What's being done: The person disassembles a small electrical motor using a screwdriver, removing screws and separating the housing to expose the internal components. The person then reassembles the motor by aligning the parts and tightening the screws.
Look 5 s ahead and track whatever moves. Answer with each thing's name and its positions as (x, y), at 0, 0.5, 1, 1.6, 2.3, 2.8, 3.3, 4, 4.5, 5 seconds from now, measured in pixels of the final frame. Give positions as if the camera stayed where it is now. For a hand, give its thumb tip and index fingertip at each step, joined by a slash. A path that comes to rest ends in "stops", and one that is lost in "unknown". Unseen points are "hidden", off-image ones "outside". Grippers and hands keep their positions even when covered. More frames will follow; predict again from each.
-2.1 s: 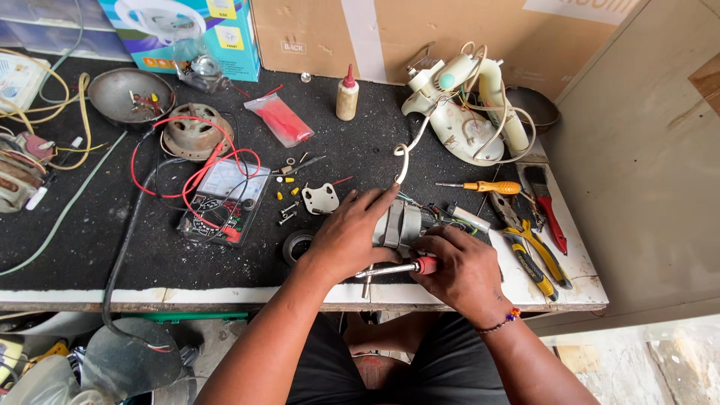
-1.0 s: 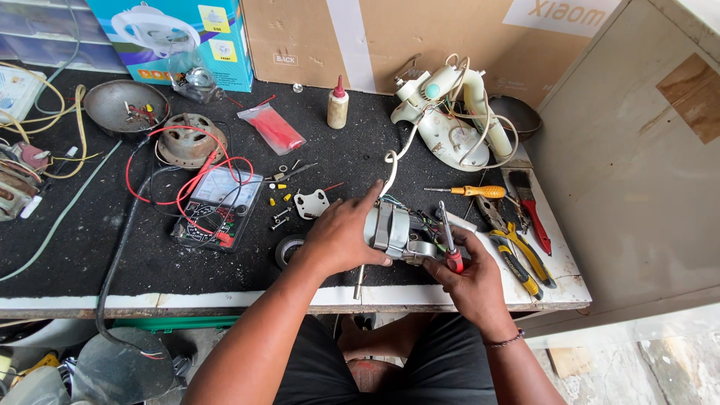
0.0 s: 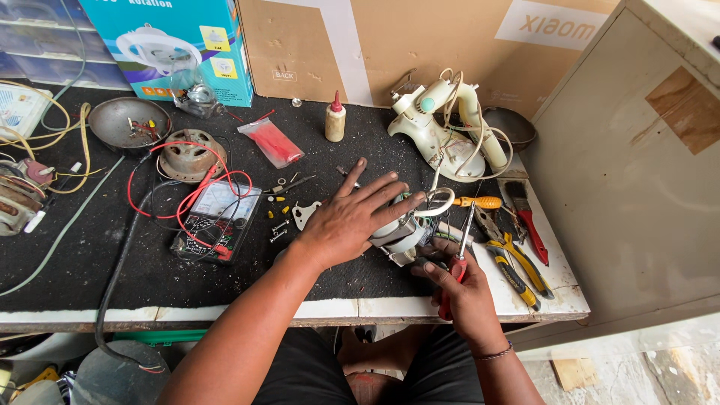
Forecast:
red-handled screwdriver: (459, 264) (447, 267) (454, 287) (441, 288) (454, 286) (448, 276) (447, 267) (447, 265) (444, 267) (452, 261)
left hand: (367, 240)/(422, 197) (369, 251)/(406, 197) (418, 253)/(397, 201) (420, 245)/(390, 222) (415, 239)/(390, 206) (413, 235)/(397, 200) stops
right hand: (428, 265)/(433, 242) (435, 284)/(441, 271) (456, 309)/(455, 281) (441, 310)/(443, 284) (461, 313)/(461, 286) (453, 297)/(448, 277) (450, 287)/(446, 267) (462, 290)/(449, 267) (449, 282)/(438, 270) (476, 289)/(467, 269)

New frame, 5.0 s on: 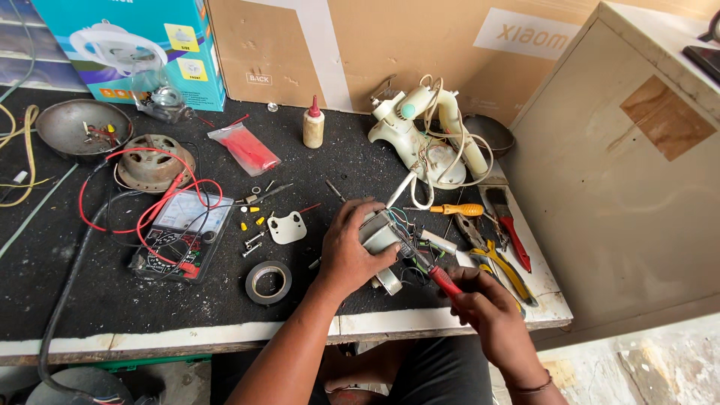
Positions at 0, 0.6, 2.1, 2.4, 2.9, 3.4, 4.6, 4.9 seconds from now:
red-handled screwdriver: (435, 272) (431, 274) (437, 274) (435, 279) (438, 274) (441, 272) (442, 259) (440, 259)
left hand: (394, 245)/(382, 208) (394, 246)/(382, 209) (395, 247)/(383, 209) (396, 248)/(384, 209) (395, 248)/(383, 210) (396, 245)/(384, 208) (379, 202)/(380, 202) (378, 200)/(381, 203)
right hand: (460, 301)/(451, 280) (446, 289)/(441, 275) (454, 292)/(452, 271) (455, 294)/(441, 286) (449, 301)/(450, 279) (447, 301)/(453, 275) (455, 281)/(454, 269) (456, 279)/(458, 259)

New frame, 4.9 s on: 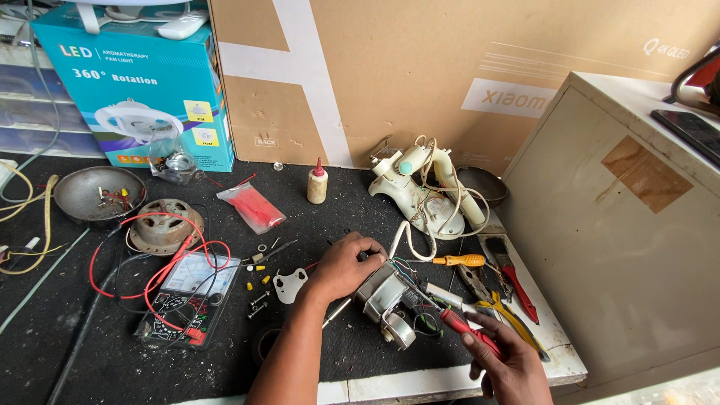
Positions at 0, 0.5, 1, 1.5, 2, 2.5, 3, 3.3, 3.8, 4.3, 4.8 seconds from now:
red-handled screwdriver: (447, 315) (447, 312) (445, 314) (450, 309) (450, 311) (448, 318) (446, 318) (449, 316) (450, 317) (455, 319) (462, 299)
right hand: (464, 338)/(464, 315) (465, 331)/(466, 310) (471, 331)/(460, 332) (465, 344)/(471, 320) (478, 332)/(468, 324) (466, 338)/(461, 328) (466, 338)/(463, 320) (459, 346)/(465, 310) (462, 347)/(467, 324) (471, 345)/(470, 334) (435, 318)/(437, 309)

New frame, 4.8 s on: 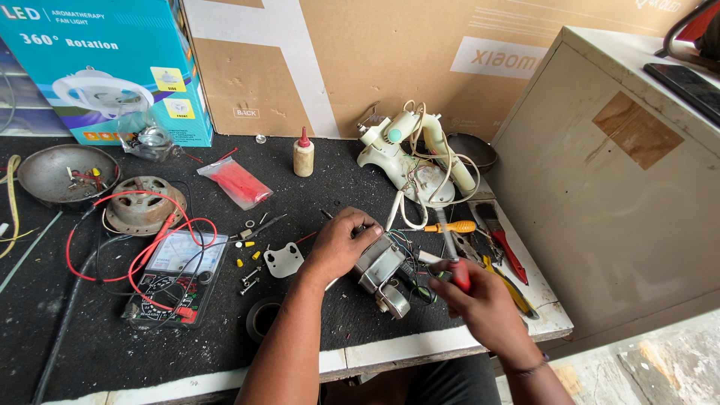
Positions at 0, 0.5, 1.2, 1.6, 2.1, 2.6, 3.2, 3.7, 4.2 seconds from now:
red-handled screwdriver: (457, 263) (411, 239) (431, 233) (415, 222) (413, 220) (424, 216) (424, 217) (428, 217) (417, 223)
left hand: (378, 229)/(378, 230) (382, 231)/(381, 230) (371, 211)/(375, 212) (379, 211)/(384, 213) (386, 222)/(391, 216) (387, 225)/(396, 213) (384, 226)/(389, 221) (390, 228)/(399, 206) (392, 230)/(389, 219)
right hand: (431, 283)/(432, 275) (398, 257)/(405, 261) (414, 250)/(420, 259) (398, 237)/(403, 241) (401, 233)/(408, 244) (398, 233)/(403, 245) (398, 234)/(403, 247) (401, 231)/(400, 244) (388, 239)/(388, 252)

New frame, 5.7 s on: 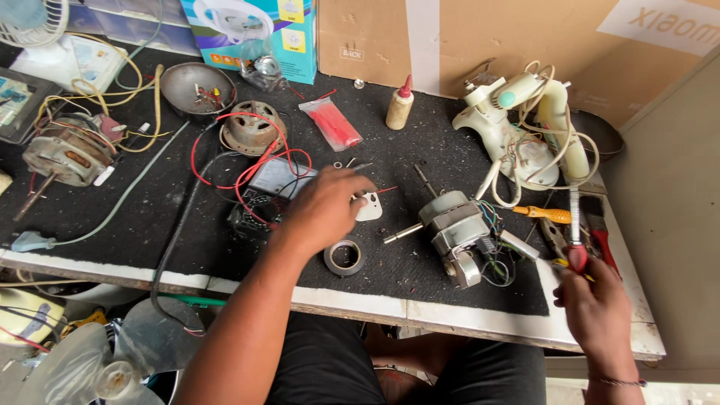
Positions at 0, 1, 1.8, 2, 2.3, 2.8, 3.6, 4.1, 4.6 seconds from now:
red-handled screwdriver: (576, 250) (562, 304) stops
motor body with shaft and copper coils: (448, 211) (458, 213) (460, 214) (462, 212) (462, 215) (455, 201) (464, 207) stops
silver motor rear housing with gearbox: (462, 243) (470, 245) (476, 244) (473, 243) (474, 245) (479, 231) (489, 230) (491, 229) (496, 231)
left hand: (360, 201)/(371, 188) (430, 261)/(441, 195) (460, 207)/(438, 198) (484, 206)/(454, 200) (470, 205)/(457, 198) (451, 188)/(453, 177) (444, 199)/(463, 197) (448, 199)/(466, 192) (448, 197)/(469, 192)
right hand: (569, 273)/(561, 257) (452, 285)/(497, 238) (453, 283)/(493, 238) (454, 283)/(490, 236) (460, 287)/(518, 234) (500, 279)/(538, 253) (442, 247)/(508, 205) (448, 247)/(509, 205) (448, 244)/(510, 206)

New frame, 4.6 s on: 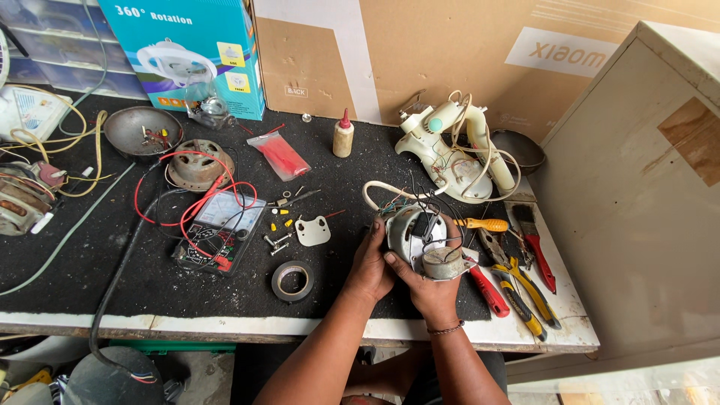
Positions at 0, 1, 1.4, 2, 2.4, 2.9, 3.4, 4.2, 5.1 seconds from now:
motor body with shaft and copper coils: (399, 220) (409, 236) (410, 239) (384, 225) (394, 229) (387, 230) (381, 234) stops
silver motor rear housing with gearbox: (424, 241) (478, 248) (484, 255) (485, 255) (479, 255) (460, 257) (460, 259) (442, 255) (438, 254)
left hand: (384, 213)/(404, 208) (384, 216)/(402, 205) (396, 233)/(399, 215) (410, 226)/(382, 205) (412, 235)/(386, 213) (405, 233)/(378, 216) (426, 275)/(423, 265) (418, 283)/(420, 271) (422, 282)/(424, 278)
right hand: (387, 258)/(439, 217) (449, 259)/(479, 236) (461, 263)/(479, 241) (458, 256)/(482, 240) (450, 261)/(474, 241) (433, 274)/(457, 248) (435, 285)/(459, 254) (452, 284)/(462, 250) (447, 281)/(454, 248)

